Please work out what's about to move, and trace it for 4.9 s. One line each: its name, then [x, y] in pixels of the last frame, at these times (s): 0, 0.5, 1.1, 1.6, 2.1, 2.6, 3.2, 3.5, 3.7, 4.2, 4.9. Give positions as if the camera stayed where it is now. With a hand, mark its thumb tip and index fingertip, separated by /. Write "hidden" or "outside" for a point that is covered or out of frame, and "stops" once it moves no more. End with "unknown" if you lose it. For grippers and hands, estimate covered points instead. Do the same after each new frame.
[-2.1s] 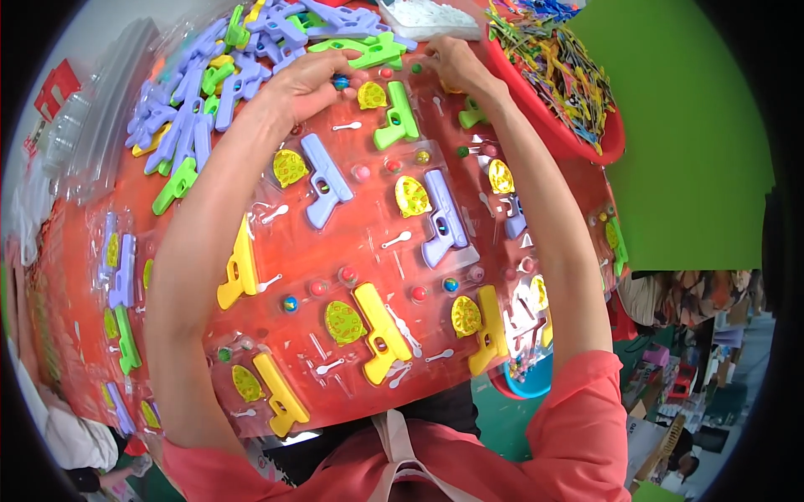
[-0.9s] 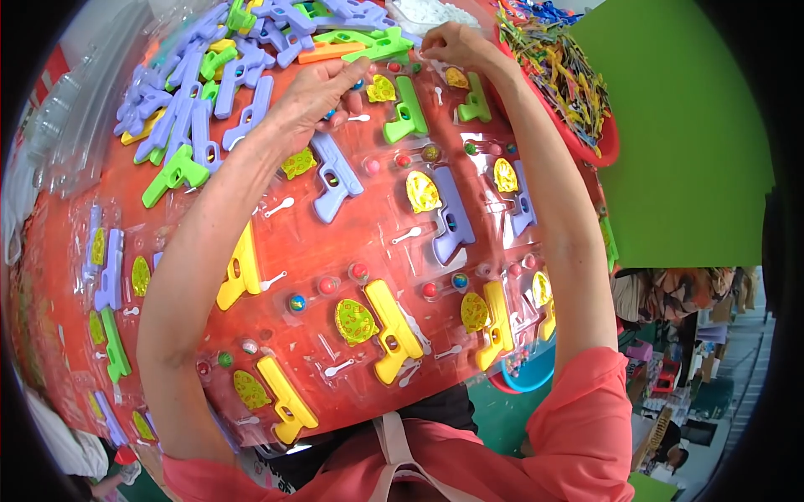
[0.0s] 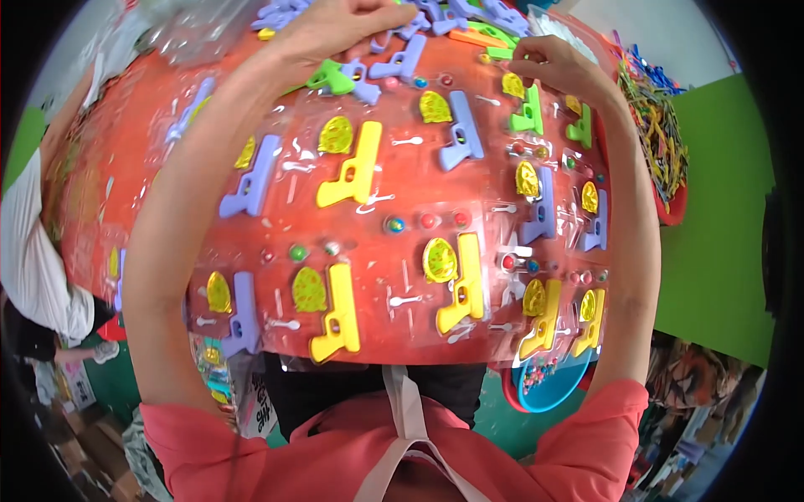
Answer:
handful of small colorful balls: hidden hidden hidden hidden hidden hidden hidden [548, 363] [543, 375] [524, 367] [176, 120]
left hand: [404, 18]/[396, 34] [315, 95]/[309, 83] [248, 96]/[255, 77] [245, 98]/[252, 80] [242, 83]/[249, 68] [526, 402]/[532, 393] [524, 359]/[534, 354] [558, 352]/[558, 350] [566, 367]/[562, 369] [547, 349]/[545, 348] [176, 89]/[186, 90]
right hand: [513, 70]/[521, 74] [370, 104]/[385, 87] [376, 75]/[369, 60] [620, 338]/[620, 336] [534, 354]/[559, 342] [559, 353]/[561, 347] [578, 368]/[572, 355] [572, 357]/[565, 343] [575, 358]/[568, 345] [622, 357]/[616, 345] [235, 65]/[249, 70]

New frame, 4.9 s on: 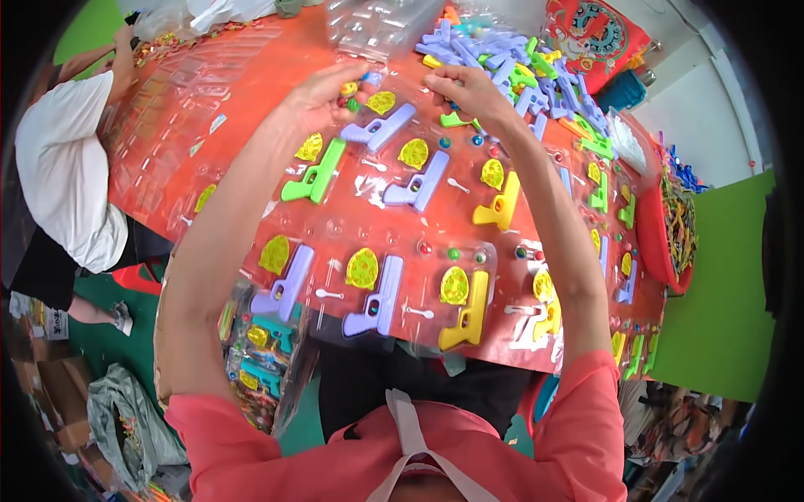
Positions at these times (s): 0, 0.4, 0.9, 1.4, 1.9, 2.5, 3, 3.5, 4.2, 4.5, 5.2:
clear blister tray with purple toy gun: [381, 125] [381, 125] [381, 125] [381, 125] [377, 123] [525, 230] [524, 264] stops
handful of small colorful balls: [349, 95] [370, 88] [318, 89] [314, 105] [296, 99] [446, 204] [383, 163] [382, 100] [341, 77] [305, 74] [326, 58]
left hand: [367, 69]/[369, 74] [391, 63]/[390, 69] [332, 60]/[336, 65] [335, 77]/[336, 84] [326, 82]/[327, 89] [476, 184]/[470, 185] [398, 132]/[395, 140] [390, 76]/[388, 78] [350, 51]/[356, 62] [321, 46]/[324, 52] [335, 36]/[340, 42]
right hand: [431, 80]/[431, 90] [420, 72]/[425, 79] [378, 56]/[385, 59] [418, 73]/[424, 78] [409, 82]/[423, 89] [542, 175]/[556, 181] [539, 140]/[535, 154] [421, 96]/[431, 111] [411, 113]/[417, 111] [415, 123]/[415, 116] [366, 56]/[371, 47]

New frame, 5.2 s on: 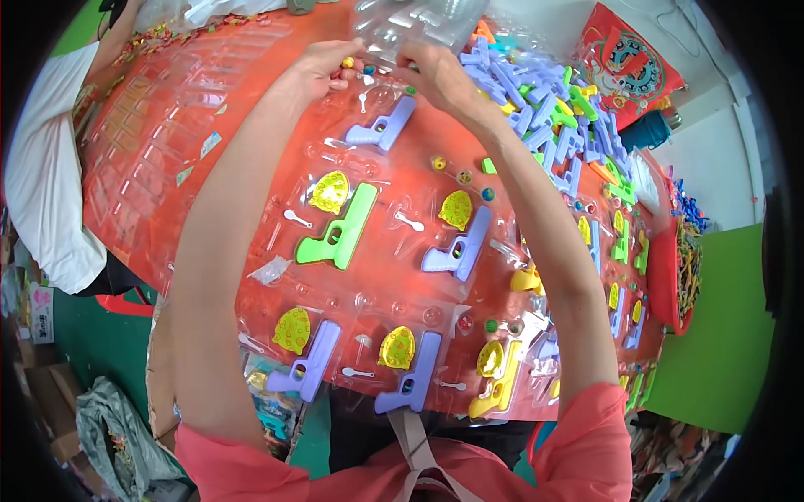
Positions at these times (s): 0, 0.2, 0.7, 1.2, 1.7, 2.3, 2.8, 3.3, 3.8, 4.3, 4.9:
handful of small colorful balls: [347, 68] [322, 74] [297, 120] hidden hidden hidden hidden [177, 236] hidden hidden [382, 264]
left hand: [362, 43]/[365, 50] [344, 45]/[348, 53] [316, 96]/[311, 112] [331, 113]/[322, 128] [280, 178]/[273, 178] [264, 266]/[261, 252] [278, 257]/[277, 243] [173, 180]/[186, 184] [303, 200]/[316, 194] [436, 251]/[436, 236] [383, 205]/[420, 219]
right hand: [398, 72]/[403, 61] [383, 70]/[389, 63] [419, 100]/[426, 112] [364, 134]/[374, 134] [343, 149]/[354, 135] [369, 262]/[375, 247] [346, 281]/[353, 271] [306, 279]/[299, 270] [441, 288]/[443, 272] [533, 371]/[540, 360] [576, 429]/[576, 429]

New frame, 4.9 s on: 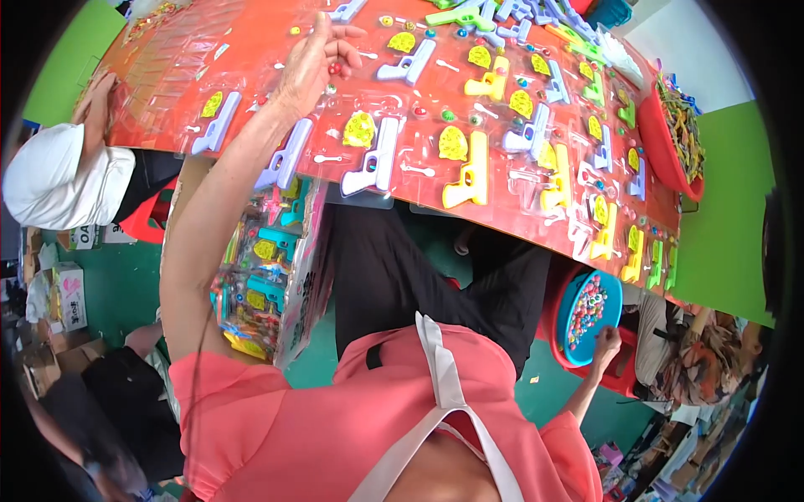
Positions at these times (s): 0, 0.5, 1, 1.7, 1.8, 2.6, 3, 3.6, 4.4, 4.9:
handful of small colorful balls: hidden [579, 328] [611, 350] [396, 86] [395, 83] [243, 44] [254, 24] outside [425, 6] [481, 113]
left hand: [322, 16]/[363, 40] [358, 71]/[355, 59] [345, 100]/[343, 87] [271, 93]/[287, 91] [265, 106]/[278, 100] [202, 110]/[201, 99] [203, 115]/[202, 103] [211, 90]/[210, 78] [280, 64]/[285, 47] [385, 165]/[409, 170]
right hand: [602, 323]/[603, 325] [576, 317]/[578, 319] [622, 337]/[621, 332] [376, 98]/[372, 80] [374, 94]/[371, 79] [235, 63]/[234, 58] [224, 72]/[216, 71] [270, 2]/outside [414, 14]/[415, 12] [468, 132]/[464, 110]

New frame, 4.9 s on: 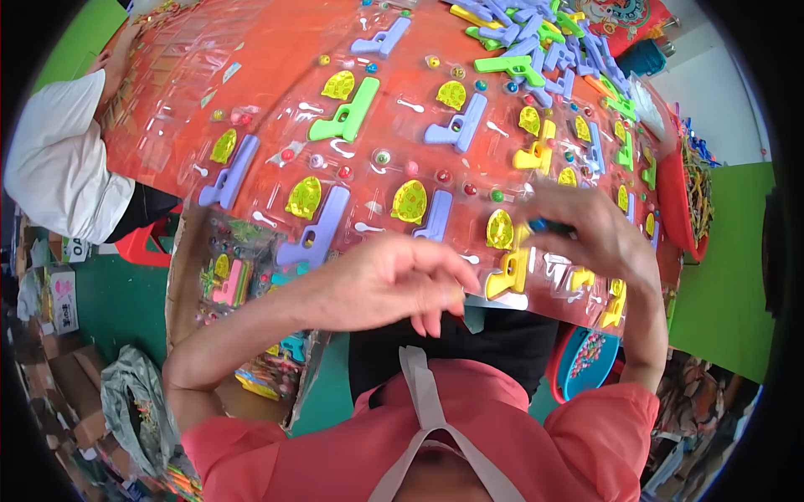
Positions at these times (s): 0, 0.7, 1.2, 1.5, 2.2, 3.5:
blue plastic basin of colorful balls: [588, 360] [588, 360] [588, 360] [583, 351] [569, 382] [588, 361]
left hand: [452, 288]/[470, 286] [481, 319]/[483, 315] [511, 311]/[510, 307] [571, 364]/[561, 344] [557, 379]/[554, 372] [577, 354]/[570, 347]
right hand: [531, 246]/[528, 218] [595, 349]/[588, 355] [589, 358]/[590, 354] [602, 366]/[605, 363] [597, 364]/[596, 359] [643, 403]/[647, 393]

